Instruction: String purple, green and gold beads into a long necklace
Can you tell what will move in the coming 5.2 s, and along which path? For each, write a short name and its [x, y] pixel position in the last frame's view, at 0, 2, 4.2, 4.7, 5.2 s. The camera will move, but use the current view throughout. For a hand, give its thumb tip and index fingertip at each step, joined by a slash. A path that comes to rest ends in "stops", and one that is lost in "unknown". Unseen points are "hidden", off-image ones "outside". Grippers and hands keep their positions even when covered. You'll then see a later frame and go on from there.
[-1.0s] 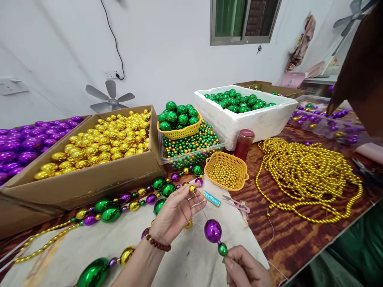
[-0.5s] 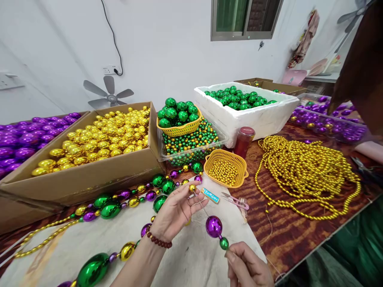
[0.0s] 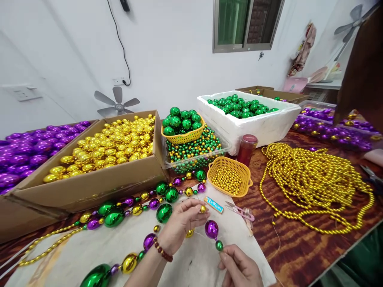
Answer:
small green bead: [219, 246] hidden [201, 231] stops
small gold bead: [203, 209] [220, 239] [225, 238] stops
large green oval bead: hidden hidden [191, 199] [193, 199] [202, 214]
left hand: [200, 205]/[205, 205] [225, 237]/[224, 238] [184, 187]/[196, 192] [186, 188]/[197, 192] [194, 206]/[204, 194]

